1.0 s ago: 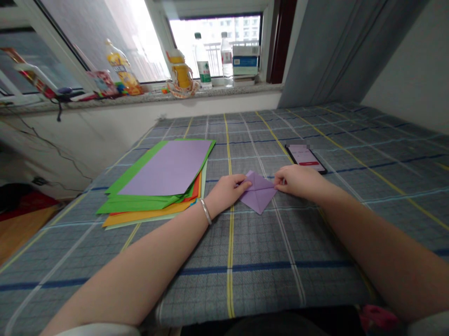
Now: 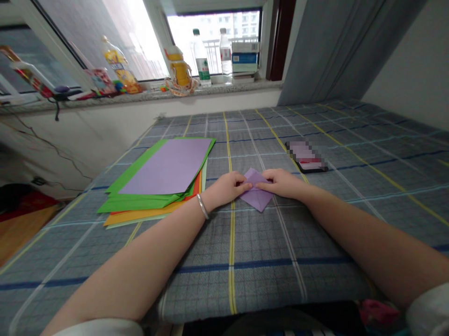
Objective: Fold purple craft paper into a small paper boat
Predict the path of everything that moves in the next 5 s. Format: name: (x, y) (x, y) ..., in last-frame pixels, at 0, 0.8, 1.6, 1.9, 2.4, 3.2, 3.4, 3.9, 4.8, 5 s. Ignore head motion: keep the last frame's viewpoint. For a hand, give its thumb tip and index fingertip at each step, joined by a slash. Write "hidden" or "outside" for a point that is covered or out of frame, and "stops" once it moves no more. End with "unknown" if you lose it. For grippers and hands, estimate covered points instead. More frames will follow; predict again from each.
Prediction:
left hand: (251, 185)/(243, 192) (238, 189)/(234, 192) (237, 190)/(232, 195) (236, 188)/(229, 194) (232, 189)/(230, 191) (243, 182)/(233, 186) (243, 181)/(234, 186) (243, 180)/(236, 184) (255, 185)/(257, 172) (255, 186)/(257, 172)
right hand: (254, 186)/(262, 191) (257, 180)/(263, 188) (255, 185)/(259, 189) (255, 180)/(257, 184) (256, 181)/(260, 183) (260, 179)/(260, 175) stops

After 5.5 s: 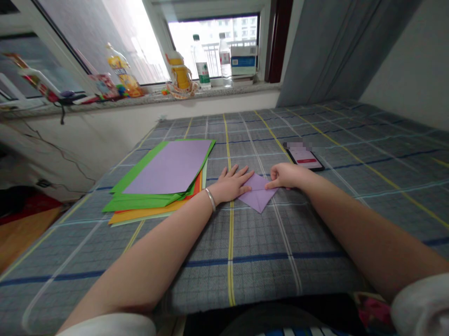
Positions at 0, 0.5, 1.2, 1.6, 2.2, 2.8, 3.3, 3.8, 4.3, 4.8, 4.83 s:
folded purple paper: (257, 192) (256, 191) (257, 190) (256, 189) (256, 189) (255, 185) (253, 181) (251, 178) (256, 179) (262, 172) (262, 171)
left hand: (251, 187)/(254, 172) (238, 189)/(246, 176) (253, 189)/(248, 173) (252, 189)/(249, 169) (254, 189)/(249, 191) (253, 187)/(251, 187) (251, 183)/(247, 183) (250, 178)/(249, 175) (250, 184)/(253, 179) (246, 183)/(249, 183) (246, 183)/(248, 183)
right hand: (266, 188)/(275, 184) (274, 188)/(283, 187) (263, 187)/(268, 182) (261, 188)/(260, 178) (259, 188)/(255, 177) (262, 184)/(262, 172) (273, 172)/(276, 161) (265, 166)/(265, 162) (254, 176)/(253, 171) (260, 169)/(259, 165) (260, 169)/(260, 164)

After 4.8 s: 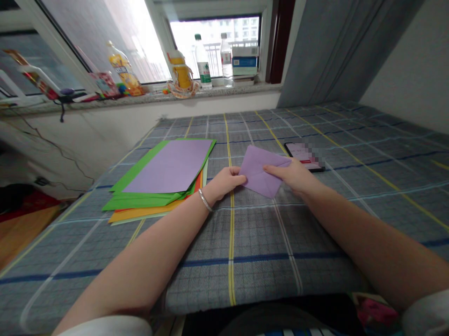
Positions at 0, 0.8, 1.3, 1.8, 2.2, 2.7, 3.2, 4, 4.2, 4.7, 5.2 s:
folded purple paper: (263, 171) (272, 156) (255, 179) (257, 180) (257, 189) (258, 189) (259, 190) (262, 188) (261, 183) (256, 180) (254, 179)
left hand: (247, 183)/(249, 183) (242, 174)/(241, 176) (251, 173)/(250, 172) (245, 175)/(251, 168) (247, 177)/(248, 167) (248, 181)/(253, 171) (248, 186)/(249, 182) (248, 198)/(246, 197) (245, 192)/(244, 194) (244, 181)/(242, 187) (244, 183)/(235, 190)
right hand: (261, 169)/(261, 164) (274, 158)/(276, 156) (263, 190)/(257, 182) (268, 170)/(258, 156) (264, 179)/(258, 171) (266, 179)/(259, 172) (267, 181)/(259, 180) (284, 192)/(268, 190) (276, 192)/(270, 191) (262, 180)/(268, 187) (260, 176)/(264, 180)

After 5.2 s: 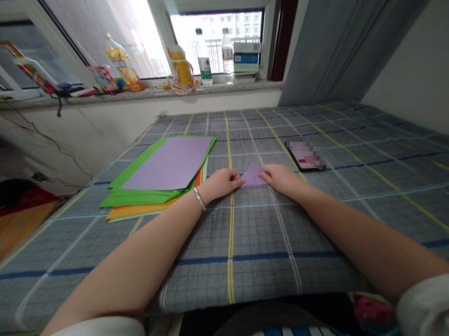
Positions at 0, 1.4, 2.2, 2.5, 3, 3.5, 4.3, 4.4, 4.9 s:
left hand: (244, 182)/(235, 188) (233, 185)/(231, 190) (240, 183)/(235, 185) (251, 182)/(255, 173) (255, 180)/(254, 170) (257, 182)/(254, 170) (253, 182)/(254, 170) (252, 182)/(254, 170) (246, 185)/(252, 171)
right hand: (260, 174)/(264, 179) (260, 174)/(263, 176) (261, 175)/(265, 175) (261, 175)/(264, 173) (261, 175)/(263, 172) (258, 184)/(264, 175) (270, 186)/(273, 179) (271, 186)/(273, 179) (274, 186)/(282, 183)

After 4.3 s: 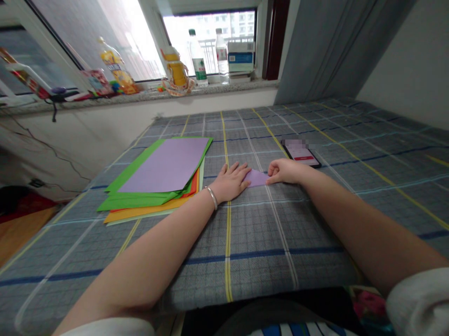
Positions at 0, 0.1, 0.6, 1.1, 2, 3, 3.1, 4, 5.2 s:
folded purple paper: (256, 178) (256, 178) (254, 179) (252, 179) (252, 176) (252, 173) (252, 173) (251, 166) (252, 171)
left hand: (250, 181)/(251, 169) (249, 181)/(251, 169) (243, 185)/(249, 170) (233, 186)/(243, 174) (246, 185)/(248, 183) (247, 175)/(246, 177) (247, 176)/(246, 177) (238, 169)/(238, 169) (245, 176)/(244, 177)
right hand: (267, 185)/(270, 178) (268, 185)/(270, 178) (271, 184)/(279, 181) (276, 184)/(281, 180) (260, 183)/(257, 182) (255, 175)/(255, 176) (255, 175)/(256, 176) (267, 167)/(267, 169) (258, 173)/(258, 176)

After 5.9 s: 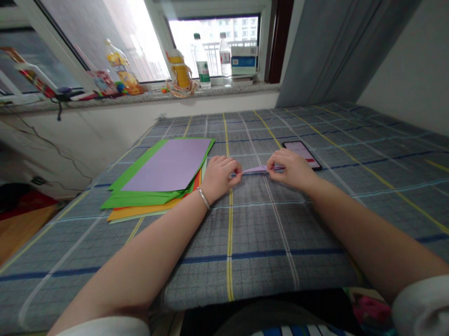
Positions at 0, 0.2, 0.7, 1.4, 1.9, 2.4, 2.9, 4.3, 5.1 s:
left hand: (240, 173)/(238, 174) (241, 174)/(238, 175) (247, 176)/(248, 175) (239, 170)/(241, 168) (241, 172)/(245, 166) (237, 163)/(232, 148) (249, 169)/(242, 152) (254, 174)/(248, 149) (249, 178)/(250, 151)
right hand: (270, 170)/(270, 171) (269, 170)/(269, 172) (257, 175)/(258, 177) (268, 169)/(269, 170) (257, 181)/(259, 180) (251, 180)/(251, 174) (249, 179)/(245, 170) (255, 179)/(249, 163) (258, 171)/(253, 162)

